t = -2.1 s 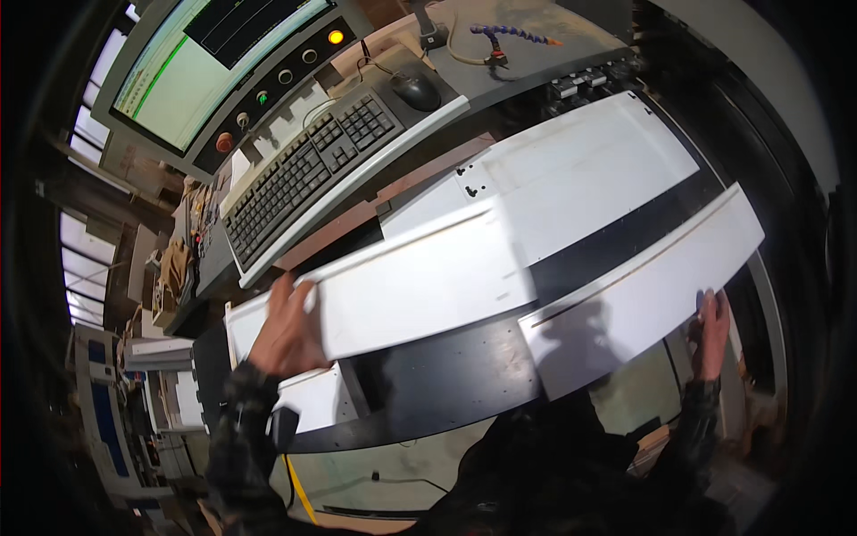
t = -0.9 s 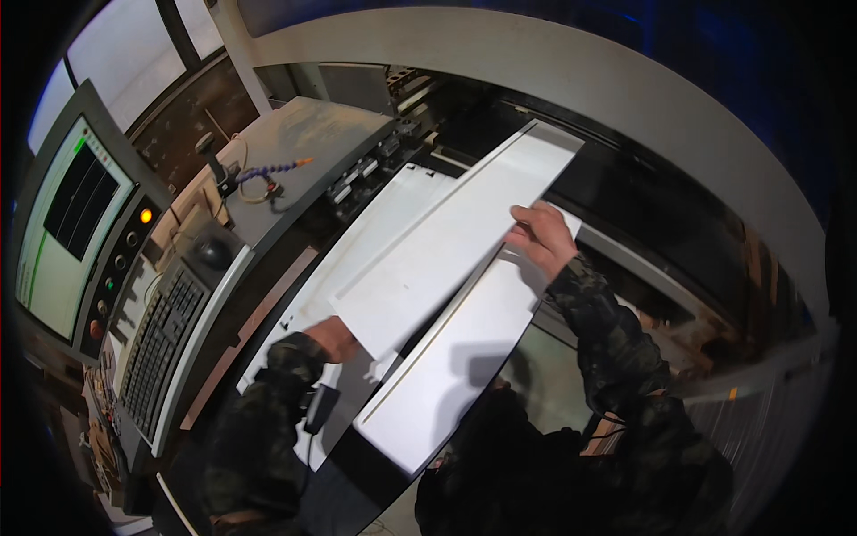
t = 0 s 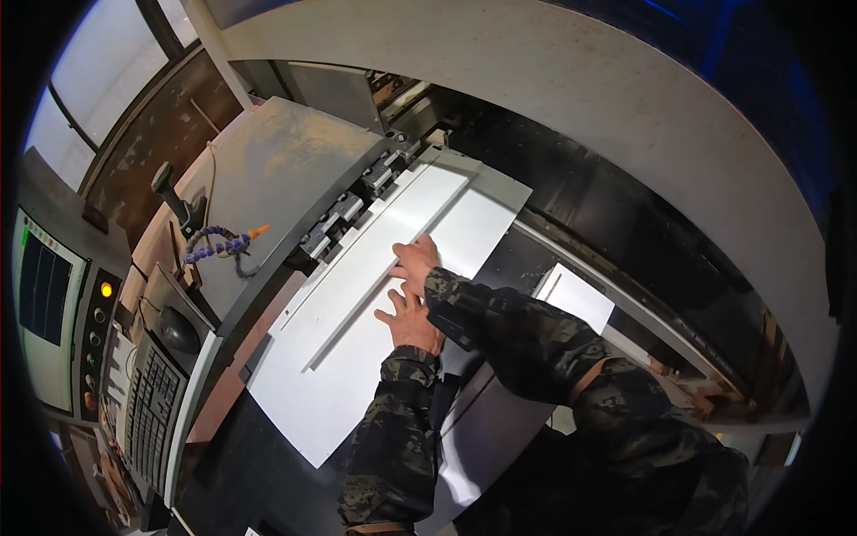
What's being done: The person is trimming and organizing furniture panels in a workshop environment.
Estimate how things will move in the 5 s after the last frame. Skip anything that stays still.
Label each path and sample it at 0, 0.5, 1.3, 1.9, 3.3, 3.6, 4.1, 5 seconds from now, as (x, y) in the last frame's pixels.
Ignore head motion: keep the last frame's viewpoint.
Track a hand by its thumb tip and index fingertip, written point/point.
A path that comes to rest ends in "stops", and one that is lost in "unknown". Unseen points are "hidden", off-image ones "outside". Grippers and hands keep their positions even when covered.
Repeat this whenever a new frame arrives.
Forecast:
long white grooved panel: (375, 257) (375, 247) (391, 236) hidden hidden hidden hidden hidden
left hand: (437, 321)/(424, 294) (435, 325)/(423, 290) (435, 308)/(414, 289) outside outside unknown
right hand: (392, 246)/(404, 245) (386, 247)/(397, 262) (406, 222)/(419, 229) (276, 327)/(303, 332) outside unknown

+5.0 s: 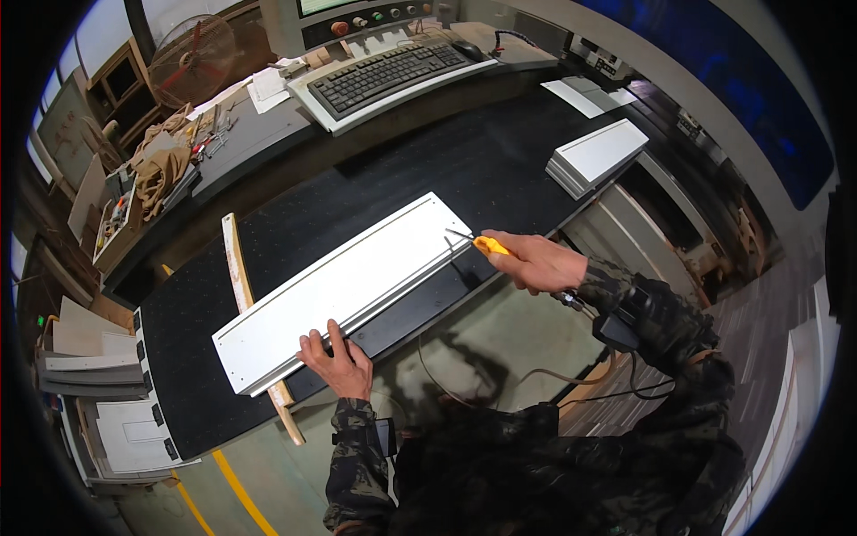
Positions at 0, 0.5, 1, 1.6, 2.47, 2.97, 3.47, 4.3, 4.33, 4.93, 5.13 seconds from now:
yellow air blow gun: (490, 247) (470, 276) (298, 317) (354, 346) (246, 463) hidden hidden hidden hidden hidden hidden
left hand: (346, 346)/(333, 321) (343, 355)/(331, 326) (347, 340)/(329, 320) (344, 378)/(327, 352) outside outside outside unknown
right hand: (496, 249)/(492, 239) (475, 292)/(467, 265) (308, 333)/(298, 301) (363, 366)/(337, 347) (257, 481)/(248, 477) (201, 491)/(207, 491) (138, 523)/(134, 525) unknown

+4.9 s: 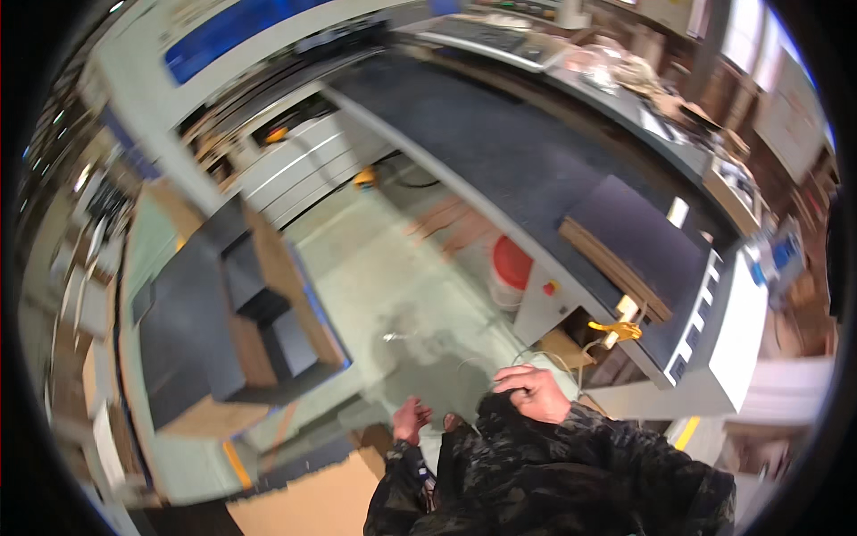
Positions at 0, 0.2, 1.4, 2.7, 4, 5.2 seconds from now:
dark gray rectangular panel: (293, 343) (293, 343) (292, 358) (278, 196) (339, 102) (348, 103)
left hand: (410, 398)/(419, 400) (381, 371)/(390, 375) (302, 356)/(323, 355) (270, 218)/(265, 216) (317, 122)/(323, 109) (334, 105)/(345, 111)
right hand: (518, 395)/(498, 390) (477, 348)/(457, 338) (432, 283)/(419, 290) (397, 156)/(383, 152) (359, 111)/(371, 118) (417, 148)/(431, 146)

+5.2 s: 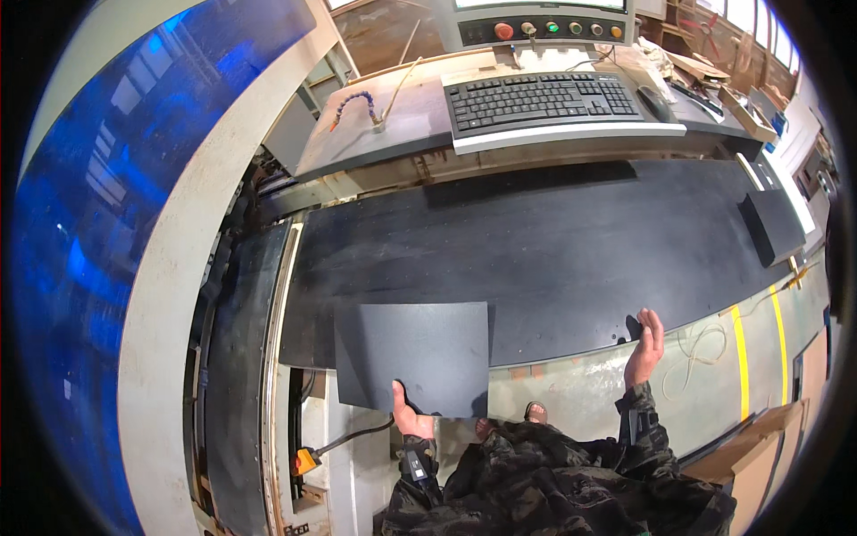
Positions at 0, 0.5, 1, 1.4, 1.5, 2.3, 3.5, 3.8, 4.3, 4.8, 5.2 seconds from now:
right hand: (649, 328)/(650, 311) (654, 338)/(649, 325) (652, 333)/(645, 319) (644, 346)/(637, 329) (640, 340)/(633, 324) (631, 345)/(625, 329) (596, 310)/(599, 294) stops

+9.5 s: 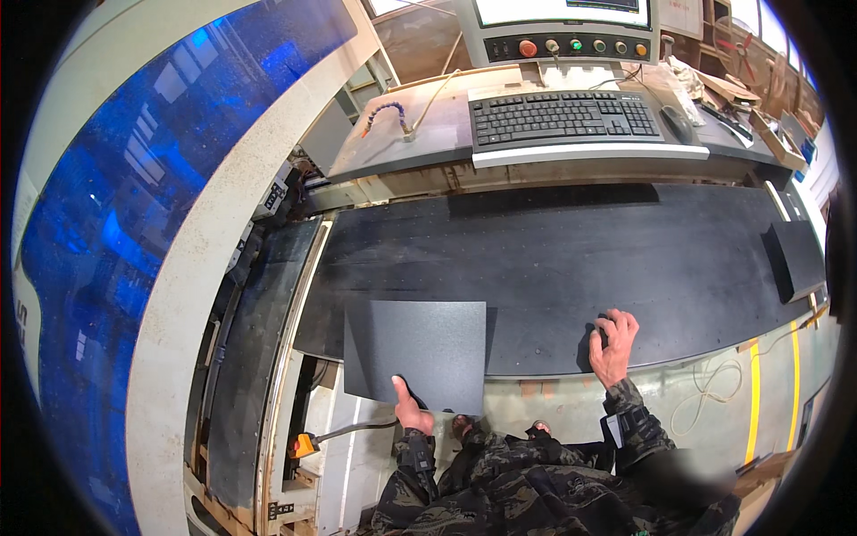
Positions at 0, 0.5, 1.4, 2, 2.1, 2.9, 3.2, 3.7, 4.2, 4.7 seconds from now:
dark gray rectangular panel: (415, 355) (415, 355) (416, 351) (415, 350) (411, 353) (417, 355) (417, 356) (417, 355) (410, 377) (359, 368)
left hand: (394, 378)/(411, 375) (394, 377)/(411, 376) (387, 377)/(408, 379) (388, 377)/(407, 377) (386, 380)/(407, 376) (395, 378)/(415, 377) (395, 378)/(412, 377) (394, 381)/(412, 372) (392, 410)/(394, 398) (328, 411)/(336, 393)
right hand: (599, 334)/(600, 322) (601, 334)/(600, 323) outside/(545, 508) (642, 486)/(584, 458) (587, 358)/(565, 368) (590, 331)/(592, 315) (589, 332)/(589, 318) (589, 330)/(589, 317) (597, 315)/(599, 296) (456, 263)/(462, 237)

